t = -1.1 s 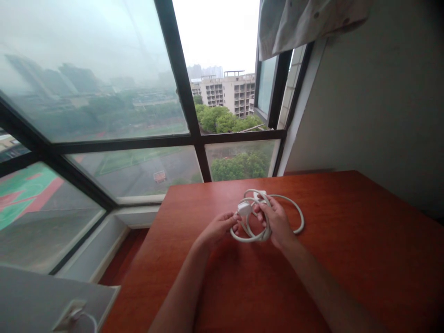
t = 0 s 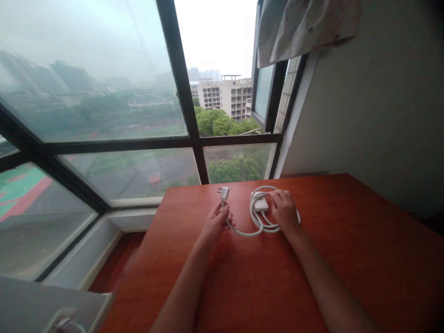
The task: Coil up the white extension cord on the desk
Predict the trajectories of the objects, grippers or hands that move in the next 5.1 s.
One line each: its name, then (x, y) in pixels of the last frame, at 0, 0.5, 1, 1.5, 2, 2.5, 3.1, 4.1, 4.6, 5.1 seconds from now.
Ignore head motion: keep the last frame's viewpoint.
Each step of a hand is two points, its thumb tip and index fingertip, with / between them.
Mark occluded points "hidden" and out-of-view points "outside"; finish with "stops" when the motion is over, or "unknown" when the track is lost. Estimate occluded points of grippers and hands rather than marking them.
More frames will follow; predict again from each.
white extension cord with power strip: (259, 211) (263, 212) (249, 219) (246, 221) (244, 218) (240, 216) (251, 211) (245, 212) (239, 219) (236, 225)
left hand: (230, 207)/(228, 209) (237, 209)/(235, 214) (240, 217)/(234, 212) (235, 221)/(234, 219) (231, 217)/(228, 214) (226, 215)/(221, 213) (224, 214)/(220, 211) (206, 209)/(202, 210) (170, 204)/(161, 207) (173, 201)/(168, 206)
right hand: (273, 200)/(267, 194) (257, 209)/(262, 199) (243, 224)/(241, 209) (239, 229)/(239, 211) (244, 225)/(240, 211) (243, 226)/(239, 209) (305, 186)/(300, 182) (321, 192)/(319, 192) (323, 199)/(324, 197) (319, 198)/(321, 196)

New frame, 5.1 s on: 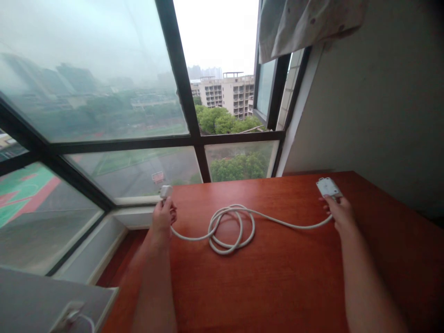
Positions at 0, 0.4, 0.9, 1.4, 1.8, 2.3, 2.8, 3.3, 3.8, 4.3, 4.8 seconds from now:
left hand: (174, 200)/(170, 204) (187, 197)/(189, 202) (184, 198)/(187, 203) (186, 199)/(187, 204) (191, 204)/(188, 209) (207, 207)/(199, 209) (221, 208)/(212, 212) (243, 227)/(237, 220) (233, 219)/(229, 215) (226, 213)/(220, 208) (233, 216)/(228, 204)
right hand: (323, 196)/(325, 194) (313, 200)/(314, 203) (314, 202)/(317, 210) (314, 203)/(319, 210) (287, 198)/(288, 201) (244, 223)/(243, 218) (244, 220)/(254, 219) (241, 223)/(237, 213) (255, 220)/(251, 205) (254, 214)/(251, 198) (252, 214)/(251, 203)

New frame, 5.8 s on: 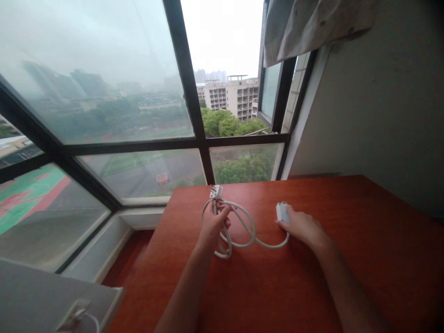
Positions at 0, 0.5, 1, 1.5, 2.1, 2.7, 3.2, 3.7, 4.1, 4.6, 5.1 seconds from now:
white extension cord with power strip: (244, 222) (237, 225) (233, 225) (232, 222) (232, 223) (234, 220) (230, 220) (232, 221) (239, 216) (232, 216) (232, 217)
left hand: (232, 206)/(223, 207) (233, 207)/(227, 208) (230, 204)/(225, 206) (229, 209)/(223, 206) (232, 217)/(223, 209) (226, 217)/(220, 209) (227, 218)/(222, 209) (229, 216)/(225, 209) (228, 209)/(220, 208) (215, 203)/(209, 202) (221, 204)/(219, 205)
right hand: (279, 221)/(285, 210) (253, 234)/(246, 219) (256, 218)/(255, 209) (252, 227)/(256, 201) (263, 216)/(258, 202) (265, 211)/(262, 205) (249, 225)/(238, 213) (246, 232)/(238, 218) (296, 196)/(281, 190) (270, 208)/(265, 202) (260, 214)/(250, 213)

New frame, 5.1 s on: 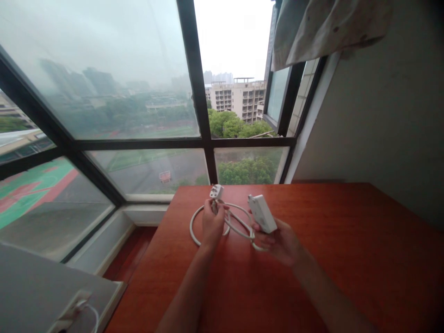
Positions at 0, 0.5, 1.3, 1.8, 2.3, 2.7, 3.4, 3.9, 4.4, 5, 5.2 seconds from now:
white extension cord with power strip: (235, 218) (237, 214) (249, 207) (251, 215) (253, 213) (254, 211) (259, 212) (254, 210) (260, 208) (254, 211) (252, 211)
left hand: (224, 205)/(222, 205) (200, 201)/(192, 203) (235, 213)/(236, 216) (237, 206)/(239, 204) (229, 203)/(231, 202) (223, 209)/(225, 211) (182, 249)/(189, 255) (163, 199)/(170, 195) (233, 210)/(235, 212) (239, 215)/(241, 215) (239, 217)/(240, 217)
right hand: (264, 216)/(253, 215) (340, 203)/(330, 195) (296, 199)/(301, 189) (240, 234)/(252, 204) (253, 229)/(255, 205) (274, 217)/(274, 197) (292, 209)/(302, 195) (286, 216)/(288, 201) (282, 221)/(276, 204) (278, 222)/(272, 208) (277, 218)/(273, 204)

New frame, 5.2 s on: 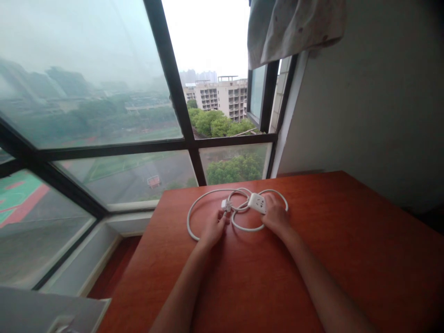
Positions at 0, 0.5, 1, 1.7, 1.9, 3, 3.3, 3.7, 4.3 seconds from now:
left hand: (227, 216)/(228, 216) (230, 219)/(228, 218) (221, 219)/(222, 218) (211, 240)/(219, 243) (228, 234)/(237, 230) (229, 214)/(218, 204) (227, 213)/(218, 204) (227, 217)/(227, 207) (216, 209)/(212, 202)
right hand: (264, 213)/(259, 200) (252, 226)/(243, 212) (251, 217)/(248, 207) (263, 203)/(265, 199) (257, 209)/(259, 202) (253, 211)/(257, 204) (252, 212)/(256, 204) (247, 224)/(245, 209) (248, 223)/(247, 209)

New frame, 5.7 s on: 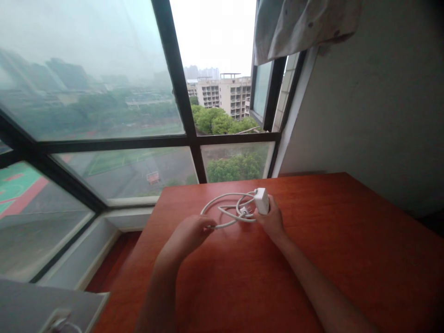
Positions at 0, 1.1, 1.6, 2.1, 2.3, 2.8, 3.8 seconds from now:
white extension cord with power strip: (240, 208) (242, 206) (239, 201) (241, 199) (239, 203) (238, 206) (246, 203)
left hand: (212, 231)/(216, 235) (226, 216)/(223, 217) (213, 206)/(211, 208) (243, 220)/(239, 209) (247, 221)/(237, 209) (238, 227)/(237, 235) (185, 209)/(182, 210)
right hand: (257, 211)/(260, 203) (249, 218)/(249, 205) (249, 211)/(254, 201) (262, 201)/(257, 200) (256, 206)/(252, 202) (251, 215)/(256, 198) (258, 214)/(256, 198)

